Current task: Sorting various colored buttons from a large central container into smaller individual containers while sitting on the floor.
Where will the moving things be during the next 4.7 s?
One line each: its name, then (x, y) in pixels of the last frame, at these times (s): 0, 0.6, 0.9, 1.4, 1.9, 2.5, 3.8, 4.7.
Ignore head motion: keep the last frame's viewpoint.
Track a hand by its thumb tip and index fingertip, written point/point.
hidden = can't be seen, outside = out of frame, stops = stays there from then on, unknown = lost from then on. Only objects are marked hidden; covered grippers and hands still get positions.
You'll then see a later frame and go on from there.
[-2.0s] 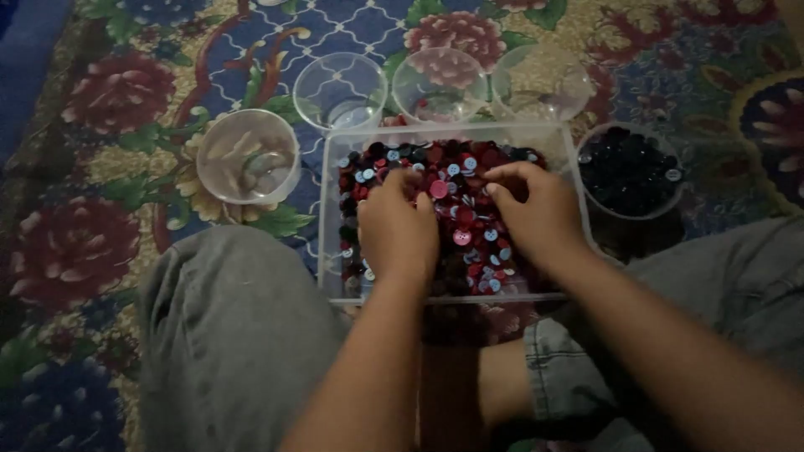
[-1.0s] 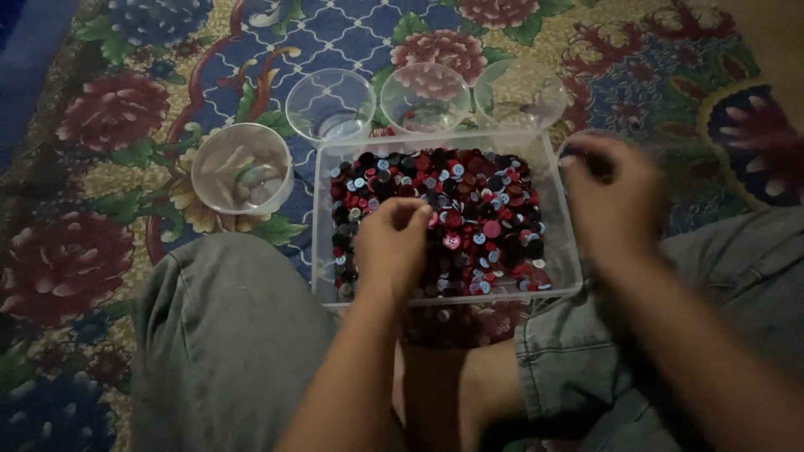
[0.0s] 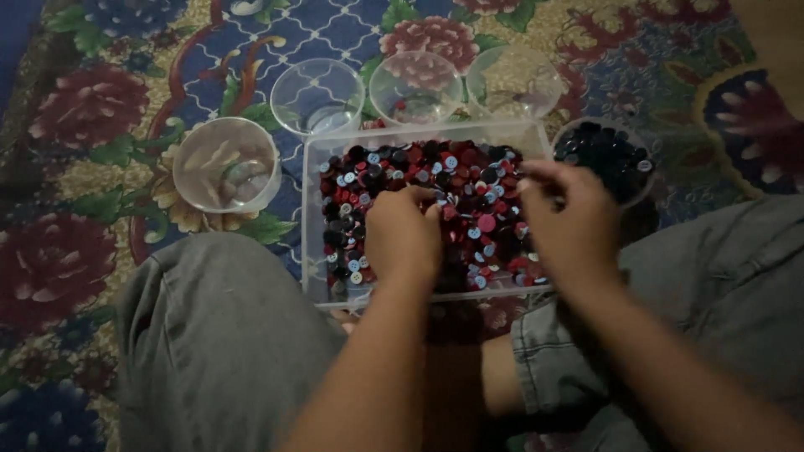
small dark button: hidden hidden hidden (424, 200) (468, 206) hidden hidden hidden
left hand: (435, 212)/(431, 204) (421, 213)/(418, 212) (423, 211)/(413, 209) (416, 211)/(418, 205) (458, 214)/(460, 207) (401, 243)/(391, 221) (407, 242)/(396, 224) (406, 224)/(399, 218)
right hand: (521, 191)/(522, 171) (419, 189)/(415, 172) (445, 182)/(447, 170) (613, 152)/(625, 132) (483, 206)/(483, 199) (475, 170)/(471, 156) (529, 190)/(524, 176) (479, 244)/(485, 236)

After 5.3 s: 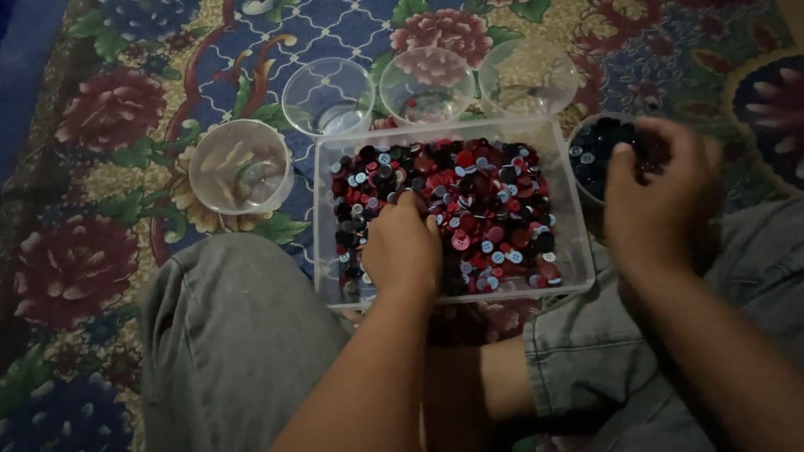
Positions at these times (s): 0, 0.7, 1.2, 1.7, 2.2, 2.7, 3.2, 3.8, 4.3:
handful of mixed buttons: hidden hidden hidden hidden hidden (459, 255) (465, 204) hidden hidden
left hand: (428, 222)/(416, 217) (422, 223)/(417, 219) (429, 214)/(430, 213) (430, 214)/(439, 212) (437, 266)/(375, 204) (459, 270)/(405, 241) (445, 190)/(424, 202) (394, 216)/(385, 195) (421, 235)/(415, 227)
right hand: (628, 154)/(644, 127) (518, 189)/(522, 181) (536, 160)/(540, 148) (499, 202)/(500, 192) (546, 179)/(541, 163) (481, 270)/(499, 248) (496, 186)/(485, 185) (524, 224)/(511, 207) (506, 230)/(502, 222)

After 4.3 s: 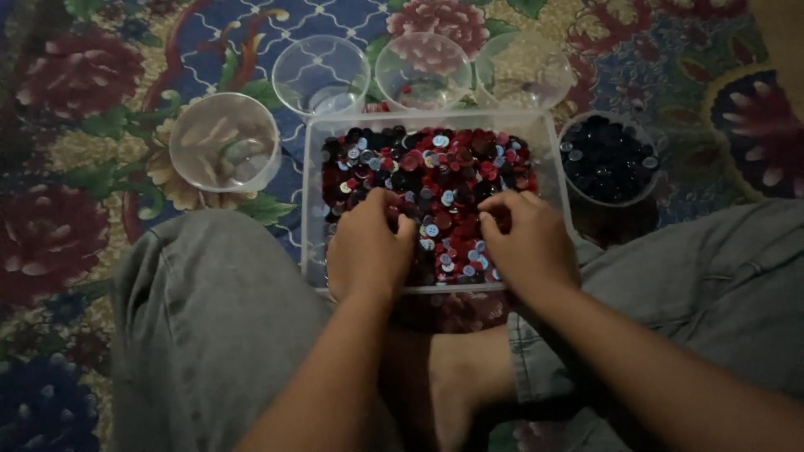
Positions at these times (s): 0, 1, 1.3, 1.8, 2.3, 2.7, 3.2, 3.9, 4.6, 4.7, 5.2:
small dark button: hidden (492, 201) (479, 213) (521, 188) (615, 156) hidden hidden hidden hidden hidden hidden
left hand: (402, 223)/(396, 215) (398, 231)/(396, 222) (401, 231)/(397, 225) (402, 222)/(393, 213) (405, 199)/(410, 178) (415, 203)/(419, 194) (419, 197)/(413, 192) (452, 213)/(448, 206) (392, 189)/(389, 175) (375, 175)/(359, 158) (429, 168)/(413, 147)
right hand: (486, 222)/(483, 214) (498, 209)/(497, 204) (490, 213)/(500, 213) (529, 200)/(521, 190) (616, 174)/(622, 158) (514, 186)/(510, 161) (509, 178)/(502, 165) (507, 211)/(501, 186) (600, 159)/(603, 144) (616, 155)/(618, 142) (475, 169)/(497, 141)

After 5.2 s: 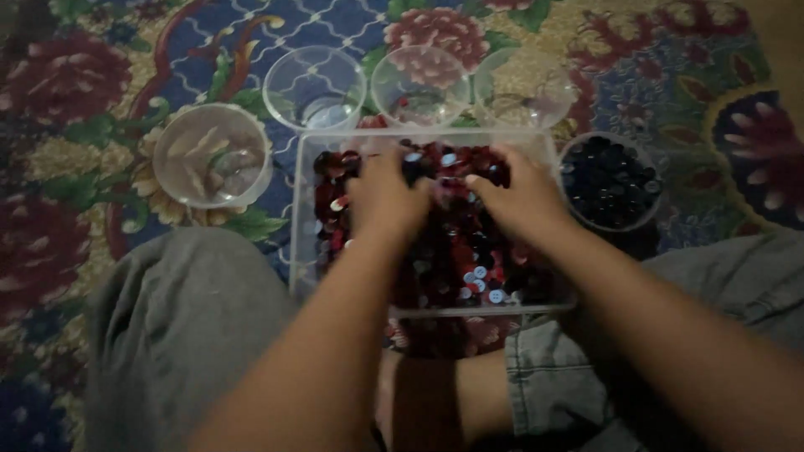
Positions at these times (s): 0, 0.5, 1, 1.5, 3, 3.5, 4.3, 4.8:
small dark button: hidden hidden hidden hidden (430, 219) (566, 147) hidden hidden
handful of mixed buttons: (450, 186) (422, 231) hidden hidden hidden hidden hidden hidden
handful of mixed buttons: hidden hidden hidden hidden hidden hidden (457, 262) (431, 201)
left hand: (423, 179)/(407, 157) (408, 263)/(397, 219) (371, 220)/(358, 191) (375, 238)/(361, 206) (422, 229)/(420, 197) (379, 210)/(376, 195) (414, 270)/(369, 236) (408, 184)/(376, 162)
right hand: (470, 182)/(494, 153) (439, 248)/(447, 226) (516, 207)/(507, 173) (504, 255)/(503, 214) (435, 231)/(437, 211) (574, 165)/(579, 138) (503, 275)/(517, 251) (460, 214)/(464, 172)

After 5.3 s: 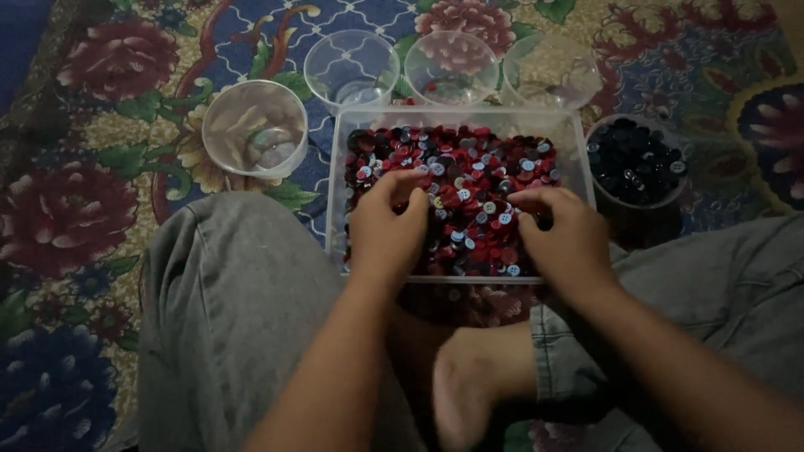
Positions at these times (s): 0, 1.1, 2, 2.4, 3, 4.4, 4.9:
left hand: (419, 192)/(423, 177) (422, 226)/(441, 199) (440, 225)/(444, 208) (438, 225)/(443, 215) (438, 227)/(445, 218) (437, 222)/(391, 188) (434, 220)/(395, 186)
right hand: (524, 220)/(509, 200) (635, 152)/(651, 135) (498, 216)/(496, 205) (499, 209)/(492, 196) (492, 215)/(491, 206) (506, 181)/(500, 167) (497, 165)/(496, 159)

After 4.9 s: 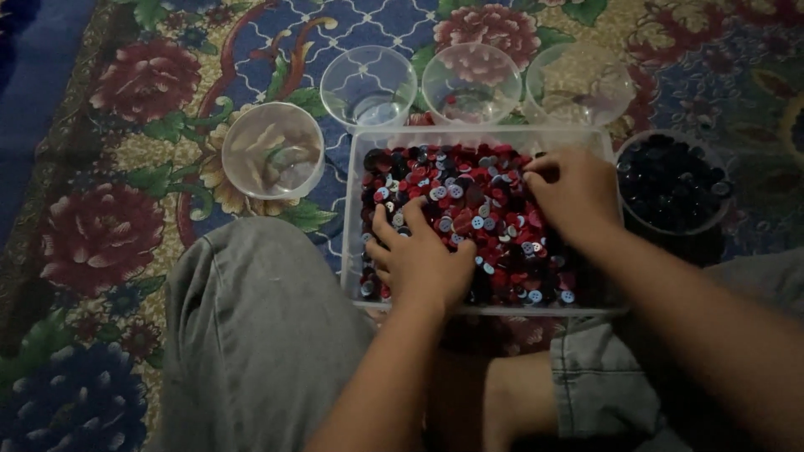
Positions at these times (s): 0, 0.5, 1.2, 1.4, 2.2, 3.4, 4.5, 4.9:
handful of mixed buttons: hidden hidden (489, 270) (491, 272) (478, 255) hidden hidden hidden
left hand: (463, 243)/(421, 206) (461, 251)/(415, 208) (462, 273)/(402, 228) (465, 270)/(407, 243) (498, 226)/(455, 245) (426, 241)/(430, 221) (481, 217)/(479, 211) (475, 219)/(469, 213)
right hand: (532, 179)/(531, 172) (676, 169)/(687, 148) (529, 278)/(551, 244) (527, 288)/(554, 262) (497, 245)/(483, 247) (540, 258)/(530, 235) (521, 247)/(523, 231) (547, 246)/(541, 228)

